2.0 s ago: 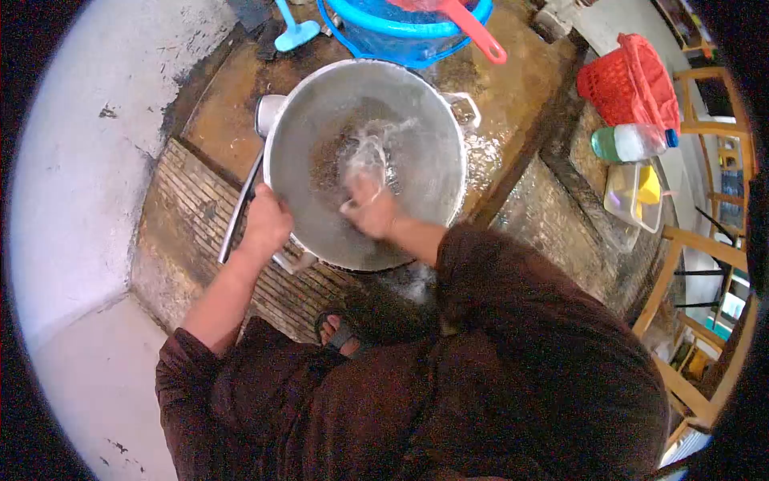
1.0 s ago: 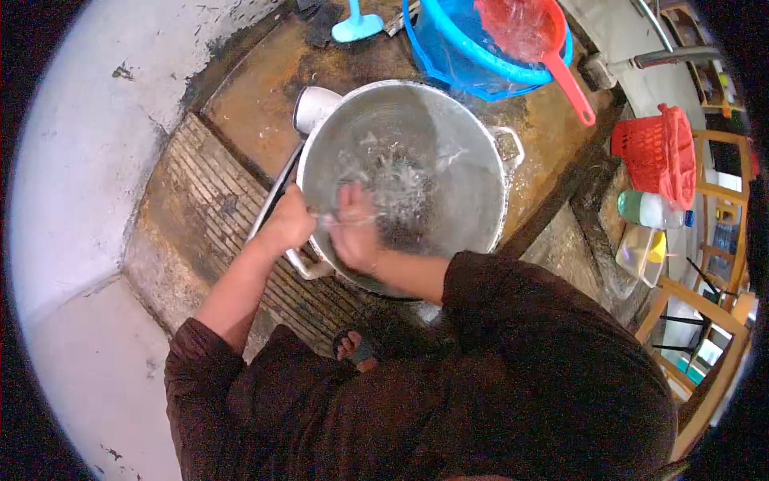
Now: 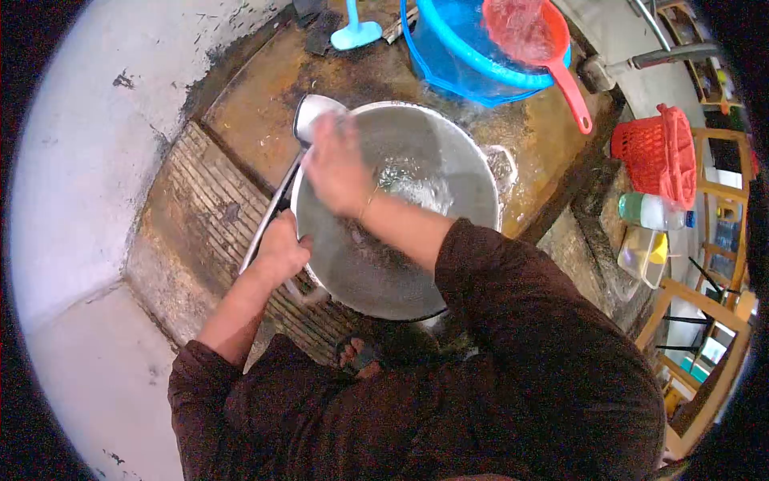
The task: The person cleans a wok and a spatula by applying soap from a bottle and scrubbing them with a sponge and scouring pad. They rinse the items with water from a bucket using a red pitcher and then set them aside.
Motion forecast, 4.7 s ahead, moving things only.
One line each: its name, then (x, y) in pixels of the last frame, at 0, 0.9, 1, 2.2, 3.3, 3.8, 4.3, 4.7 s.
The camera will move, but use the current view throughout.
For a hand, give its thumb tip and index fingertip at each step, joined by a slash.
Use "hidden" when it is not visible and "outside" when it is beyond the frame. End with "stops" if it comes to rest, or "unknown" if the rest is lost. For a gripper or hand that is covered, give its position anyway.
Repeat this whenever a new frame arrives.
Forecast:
left hand: (306, 239)/(297, 223) (304, 234)/(297, 222) (309, 240)/(302, 233) (310, 232)/(308, 228) (325, 231)/(317, 228) (316, 228)/(304, 214) (314, 223)/(302, 206) (308, 236)/(297, 215)
right hand: (313, 164)/(318, 131) (374, 191)/(390, 155) (339, 216)/(352, 181) (398, 273)/(398, 239) (461, 256)/(458, 229) (430, 212)/(440, 178) (467, 205)/(465, 180) (487, 146)/(489, 156)

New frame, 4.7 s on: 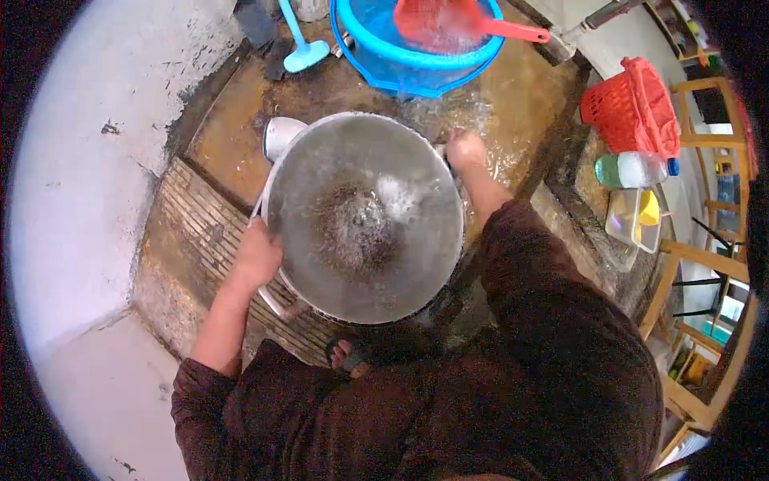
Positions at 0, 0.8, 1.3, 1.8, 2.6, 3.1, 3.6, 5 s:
large metal wok: (363, 218) (369, 221) (374, 225) (374, 225) (374, 225) (374, 225) (365, 224) (381, 225)
clear soap bottle with blue cap: (634, 170) (634, 170) (634, 170) (634, 170) (636, 170) (300, 269) (207, 273) (287, 277)
gray scouring pad: (452, 139) (616, 213) (658, 217) (663, 225) (676, 273) (683, 342) hidden hidden
left hand: (275, 242)/(265, 226) (283, 265)/(272, 246) (241, 281)/(231, 273) (456, 238)/(456, 210) (577, 315)/(592, 251) (383, 373)/(321, 288) (257, 332)/(206, 276) (286, 316)/(283, 279)
right hand: (446, 136)/(452, 146) (612, 226)/(599, 199) (650, 226)/(656, 204) (650, 232)/(657, 216) (664, 190)/(658, 170) (503, 375)/(457, 298) (443, 261)/(449, 258) (464, 245)/(473, 252)

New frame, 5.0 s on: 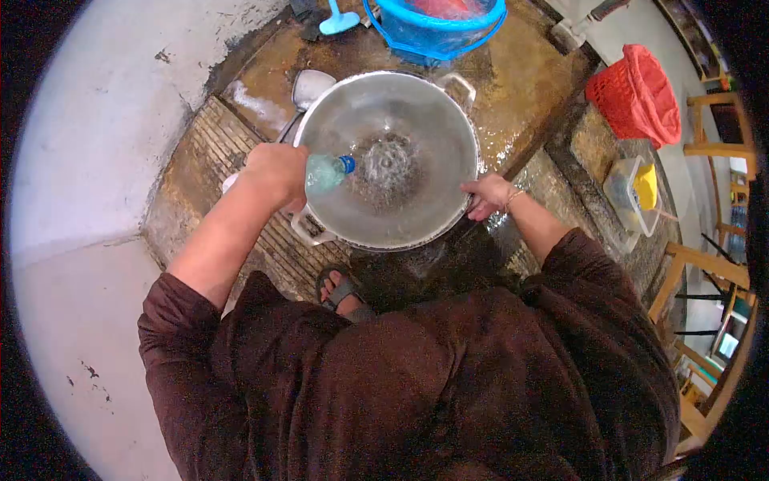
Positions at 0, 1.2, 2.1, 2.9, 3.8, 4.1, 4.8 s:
clear soap bottle with blue cap: (294, 176) (347, 62) (358, 86) (361, 85) (341, 93) (384, 134) (418, 151)
left hand: (285, 201)/(291, 171) (372, 95)/(353, 74) (375, 115)/(365, 82) (379, 111)/(364, 69) (330, 81)/(342, 97) (388, 162)/(355, 72) (453, 182)/(448, 134)
right hand: (462, 187)/(471, 199) (344, 107)/(343, 81) (354, 119)/(363, 94) (360, 111)/(363, 89) (383, 113)/(385, 91) (396, 138)/(418, 118) (449, 124)/(462, 93)

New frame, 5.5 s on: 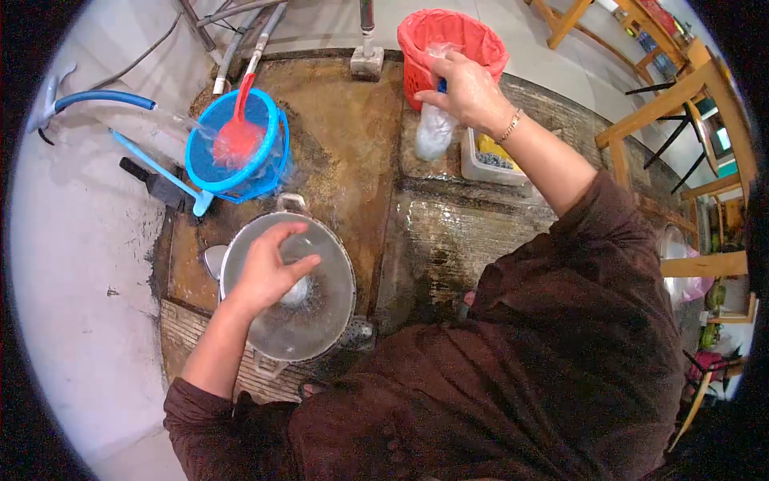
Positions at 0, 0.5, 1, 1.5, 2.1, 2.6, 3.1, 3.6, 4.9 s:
large metal wok: (288, 286) (288, 286) (288, 286) (288, 286) (288, 286) (288, 287) (279, 286) (273, 283) (260, 277)
yellow sponge: (493, 147) (493, 147) (493, 128) (494, 145) (536, 112) (282, 259) (313, 267) (309, 264) (211, 322)
gray scouring pad: (493, 160) (493, 160) (493, 160) (501, 142) (512, 118) (279, 279) (290, 274) (299, 271) (200, 325)
left hand: (313, 261)/(303, 227) (230, 306)/(224, 288) (225, 361)/(222, 356) (236, 359)/(234, 356) (245, 357)/(245, 359) (256, 350)/(259, 348) (240, 339)/(241, 343) (229, 328)/(231, 332) (205, 329)/(211, 320)
right hand: (422, 96)/(444, 80) (502, 112)/(509, 104) (503, 128)/(510, 108) (482, 158)/(489, 133) (524, 110)/(520, 102) (294, 262)/(277, 246) (316, 288)/(301, 274) (314, 287)/(296, 277) (208, 332)/(204, 313)

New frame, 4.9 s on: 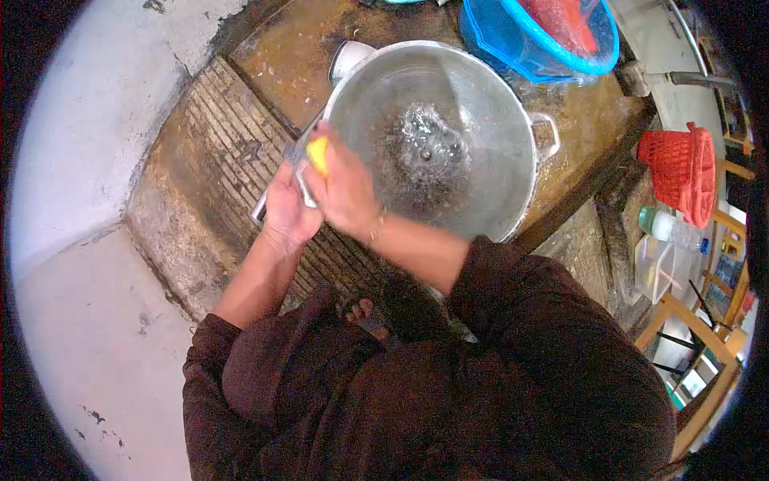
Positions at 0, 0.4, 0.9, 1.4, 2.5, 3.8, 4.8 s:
large metal wok: (429, 147) (433, 143) (447, 144) (448, 155) (434, 202) (441, 215) (434, 149)
yellow sponge: (320, 155) (321, 138) (330, 147) (372, 72) (465, 84) (497, 114) (463, 141)
gray scouring pad: (300, 150) (301, 136) (310, 144) hidden hidden hidden (459, 119)
left hand: (293, 155)/(320, 151) (296, 158)/(325, 145) (310, 140)/(335, 130) (340, 130)/(342, 137) (341, 148)/(335, 155) (352, 146)/(345, 152) (351, 135)/(322, 105)
right hand: (307, 169)/(321, 135) (310, 159)/(333, 116) (325, 155)/(340, 128) (368, 87)/(372, 72) (448, 88)/(455, 86) (480, 113)/(483, 111) (426, 146)/(449, 112)

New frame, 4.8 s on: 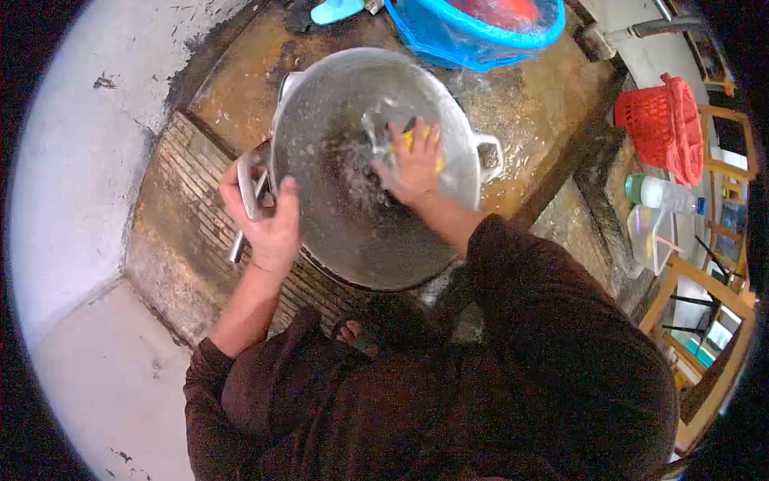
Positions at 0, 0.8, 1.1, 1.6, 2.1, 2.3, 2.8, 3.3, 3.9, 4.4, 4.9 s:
large metal wok: (375, 170) (372, 165) (378, 155) (382, 152) (381, 151) (377, 150) (373, 156) (370, 165) (372, 170) (403, 186) (403, 186)
yellow sponge: (417, 149) (379, 214) (468, 174) (510, 147) (446, 93) (438, 138) (337, 243) (417, 211) (417, 182) (426, 235) (426, 231)
gray scouring pad: (408, 127) hidden hidden (500, 140) (428, 86) (413, 137) (313, 236) (354, 203) (388, 176) (410, 226) (403, 224)
metal spatula: (263, 178) (263, 178) (263, 178) (263, 178) (263, 178) (263, 178) (263, 178) (263, 178) (263, 178) (263, 178) (263, 154)
left hand: (283, 179)/(249, 159) (278, 177)/(251, 137) (278, 156)/(250, 114) (277, 173)/(248, 138) (281, 177)/(258, 143) (282, 167)/(258, 135) (274, 168)/(246, 138) (275, 202)/(247, 175) (290, 231)/(289, 221) (265, 269)/(264, 253) (277, 160)/(285, 131)
right hand: (380, 162)/(396, 123) (375, 225)/(366, 204) (460, 180)/(464, 159) (509, 123)/(497, 132) (451, 107)/(453, 85) (423, 154)/(412, 123) (333, 246)/(328, 224) (427, 215)/(406, 202) (395, 201)/(390, 179) (427, 241)/(425, 225) (422, 240)/(417, 223)

